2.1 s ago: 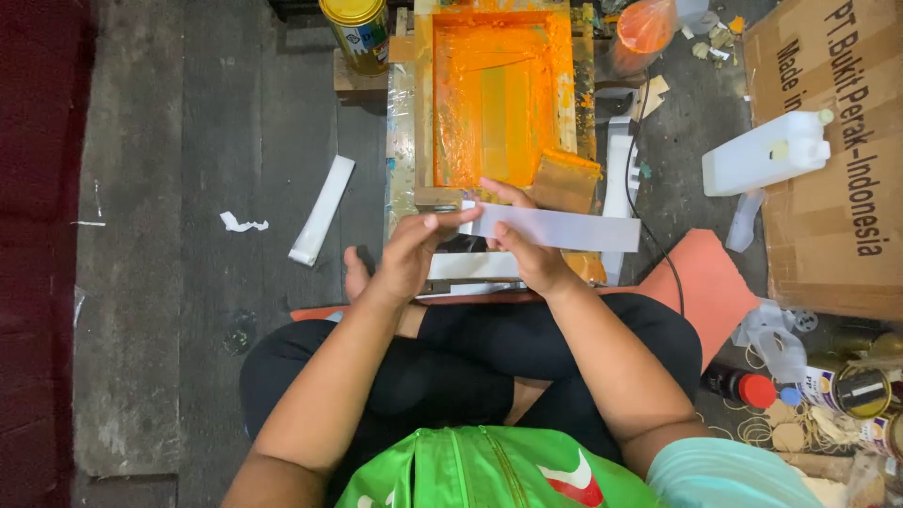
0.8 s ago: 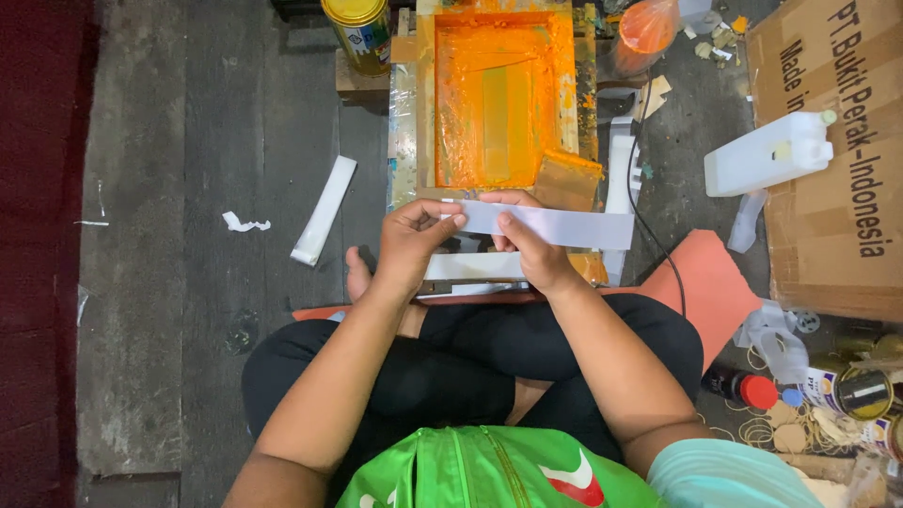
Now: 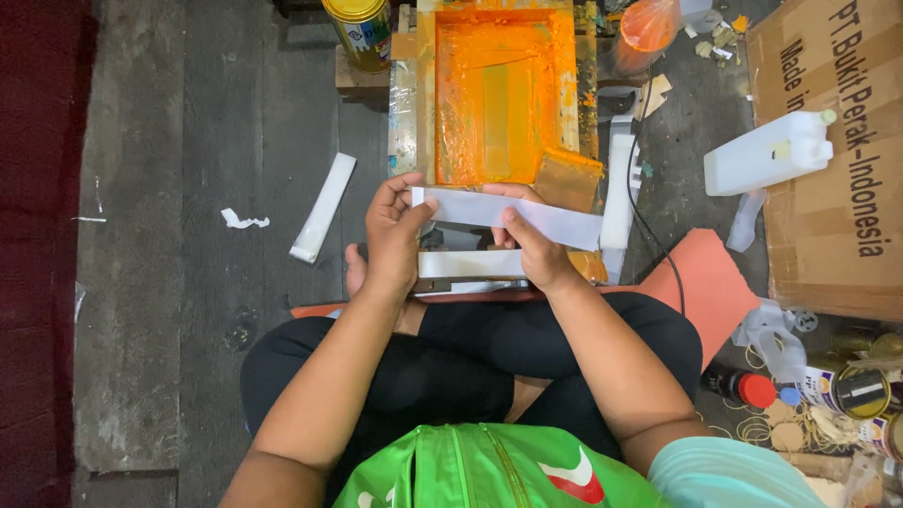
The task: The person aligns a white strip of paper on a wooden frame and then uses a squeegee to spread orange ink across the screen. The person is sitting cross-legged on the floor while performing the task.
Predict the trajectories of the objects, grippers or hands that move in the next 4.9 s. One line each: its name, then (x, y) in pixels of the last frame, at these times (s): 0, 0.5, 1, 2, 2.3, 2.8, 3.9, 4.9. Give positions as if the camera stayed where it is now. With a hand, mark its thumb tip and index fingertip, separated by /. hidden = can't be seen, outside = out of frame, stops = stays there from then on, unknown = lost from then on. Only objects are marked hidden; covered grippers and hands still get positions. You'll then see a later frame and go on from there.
translucent white strip: (508, 216) (489, 207) (463, 198) (438, 185) (414, 205) (396, 221) (435, 208) (428, 179)
left hand: (436, 203)/(420, 176) (417, 193)/(404, 174) (393, 184)/(381, 171) (391, 184)/(416, 151) (458, 213)/(469, 176) (479, 212)/(486, 236) (459, 192)/(470, 182) (374, 172)/(362, 149)
right hand: (507, 210)/(488, 191) (513, 208)/(494, 186) (518, 203)/(501, 180) (530, 195)/(519, 176) (506, 209)/(492, 190) (486, 228)/(470, 205) (523, 209)/(508, 186) (505, 203)/(505, 178)

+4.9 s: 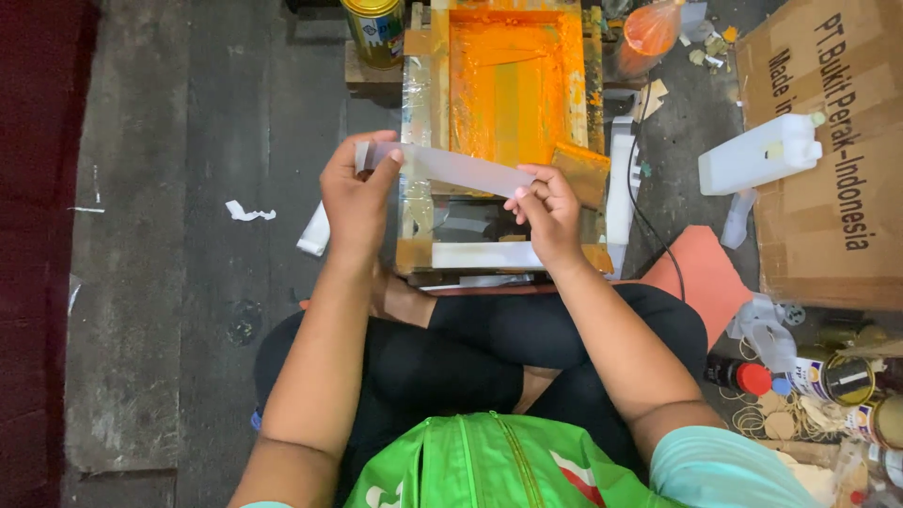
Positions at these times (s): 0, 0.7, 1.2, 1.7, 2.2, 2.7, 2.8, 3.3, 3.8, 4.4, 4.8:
translucent white strip: (449, 167) (323, 177) (335, 181) (336, 183) (335, 180) (333, 198) stops
left hand: (399, 157)/(388, 134) (267, 219)/(283, 210) (308, 212)/(314, 212) (324, 219)/(314, 216) (322, 205)/(316, 205) (341, 200)/(306, 178) (341, 193)/(306, 166) (477, 285)/(461, 217) (462, 273)/(460, 241) stops
right hand: (521, 192)/(520, 168) (375, 154)/(377, 149) (351, 135)/(346, 141) (360, 140)/(353, 140) (346, 138)/(338, 123) (420, 228)/(411, 209) (466, 236)/(455, 217) (532, 278)/(530, 237) (540, 266)/(535, 244) stops

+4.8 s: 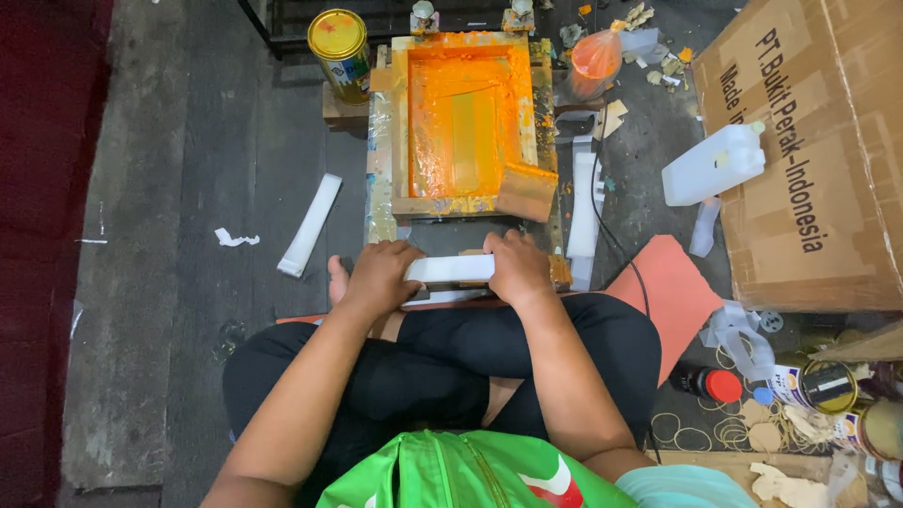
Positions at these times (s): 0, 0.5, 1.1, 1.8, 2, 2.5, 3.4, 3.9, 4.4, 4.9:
translucent white strip: (451, 268) (451, 268) (451, 269) (452, 264) (451, 260) (449, 234) (453, 219) (462, 229) (487, 236) (487, 238)
left hand: (418, 286)/(423, 258) (417, 287)/(421, 256) (419, 288)/(419, 258) (422, 278)/(421, 249) (422, 271)/(420, 242) (410, 245)/(395, 207) (385, 226)/(392, 223) (392, 229)/(400, 227) (422, 249)/(426, 244) (433, 251)/(436, 247)
right hand: (496, 278)/(490, 257) (498, 276)/(494, 259) (495, 280)/(495, 260) (493, 277)/(493, 253) (494, 272)/(494, 248) (485, 247)/(486, 219) (509, 212)/(517, 191) (468, 231)/(468, 213) (443, 248)/(444, 230) (435, 248)/(436, 236)

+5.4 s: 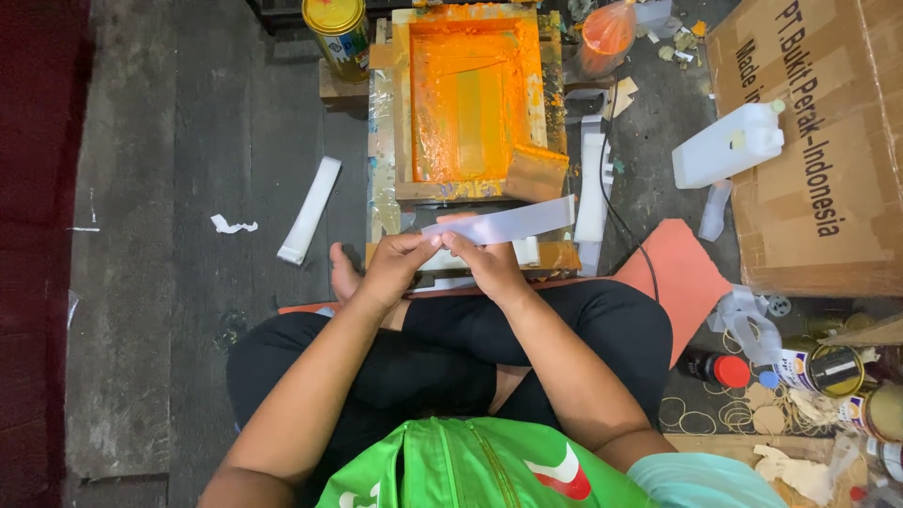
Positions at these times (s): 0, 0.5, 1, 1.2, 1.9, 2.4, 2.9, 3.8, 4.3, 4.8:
translucent white strip: (499, 224) (501, 225) (496, 225) (491, 226) (481, 227) (471, 228) (459, 226) (428, 219) (415, 215) (410, 210)
left hand: (441, 238)/(446, 233) (437, 237)/(442, 231) (430, 232)/(434, 227) (427, 230)/(430, 229) (412, 223)/(414, 229) (401, 221)/(406, 224) (393, 213)/(394, 210) (363, 220)/(368, 227) (349, 214)/(353, 229) (343, 211)/(342, 231)
right hand: (443, 234)/(440, 236) (450, 235)/(446, 228) (453, 229)/(447, 224) (457, 227)/(448, 221) (456, 229)/(446, 229) (458, 230)/(447, 233) (458, 230)/(449, 239) (466, 223)/(458, 209) (475, 217)/(470, 201) (484, 213)/(482, 197)

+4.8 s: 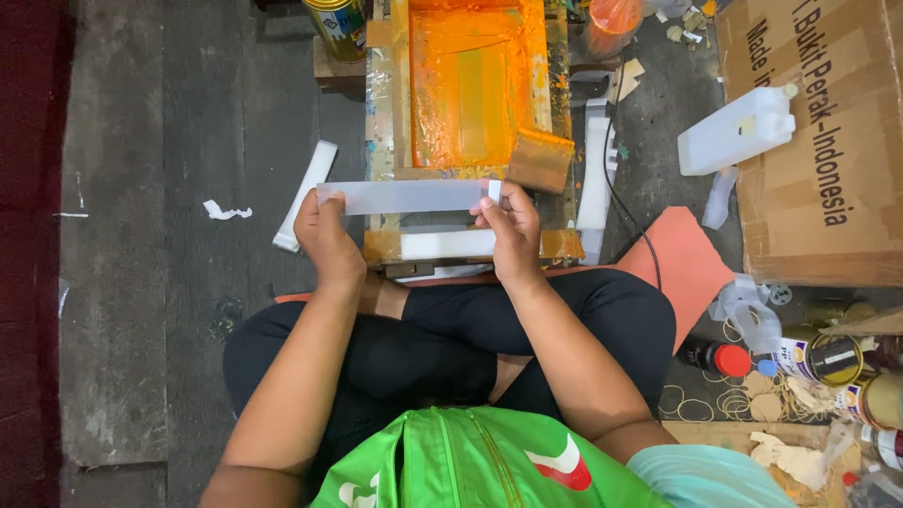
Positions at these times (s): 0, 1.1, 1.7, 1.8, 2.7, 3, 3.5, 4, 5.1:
translucent white strip: (409, 196) (406, 213) (417, 220) (420, 219) (427, 212) (427, 207) (438, 201) (442, 200) (454, 189)
left hand: (340, 197)/(338, 217) (462, 217)/(460, 192) (453, 217)/(453, 206) (452, 218)/(453, 209) (446, 210)/(451, 199) (434, 205)/(444, 199) (423, 205)/(435, 204) (420, 199)/(431, 200) (387, 189)/(392, 195)
right hand: (486, 200)/(483, 183) (457, 223)/(455, 207) (456, 228)/(448, 208) (459, 229)/(449, 206) (491, 218)/(483, 195) (499, 213)/(499, 185) (514, 206)/(517, 176) (521, 205)/(527, 176) (531, 198)/(542, 173)

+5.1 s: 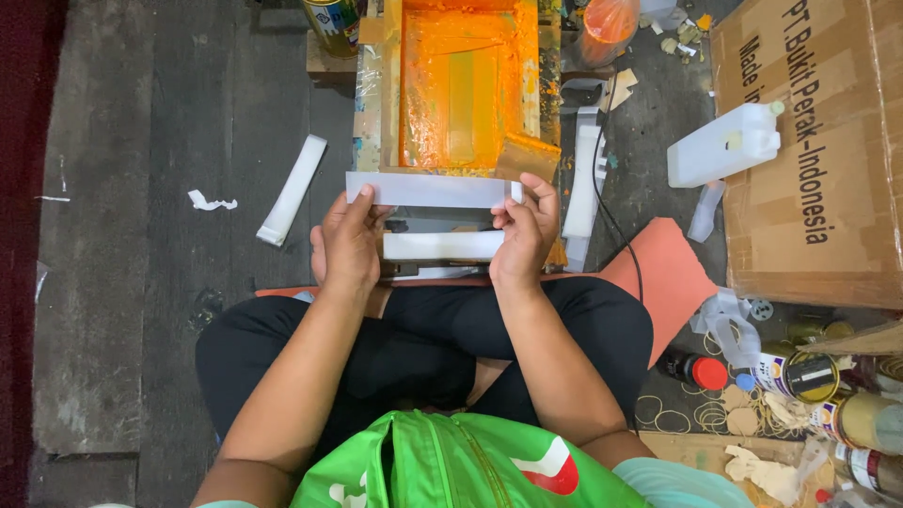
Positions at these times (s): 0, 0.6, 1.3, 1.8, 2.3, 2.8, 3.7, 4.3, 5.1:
translucent white strip: (435, 190) (434, 190) (438, 190) (441, 188) (455, 193) (473, 200) (492, 218) (494, 216) (480, 217)
left hand: (367, 188)/(372, 194) (359, 195)/(361, 188) (362, 202)/(363, 188) (356, 204)/(366, 183) (375, 200)/(369, 177) (393, 205)/(385, 179) (434, 224)/(434, 206) (426, 218)/(426, 206) (403, 212)/(405, 201)
right hand: (511, 204)/(524, 178) (508, 201)/(524, 169) (515, 197)/(515, 191) (516, 194)/(523, 189) (507, 189)/(522, 164) (461, 205)/(464, 179) (438, 219)/(431, 204) (444, 213)/(436, 194) (445, 213)/(437, 193)

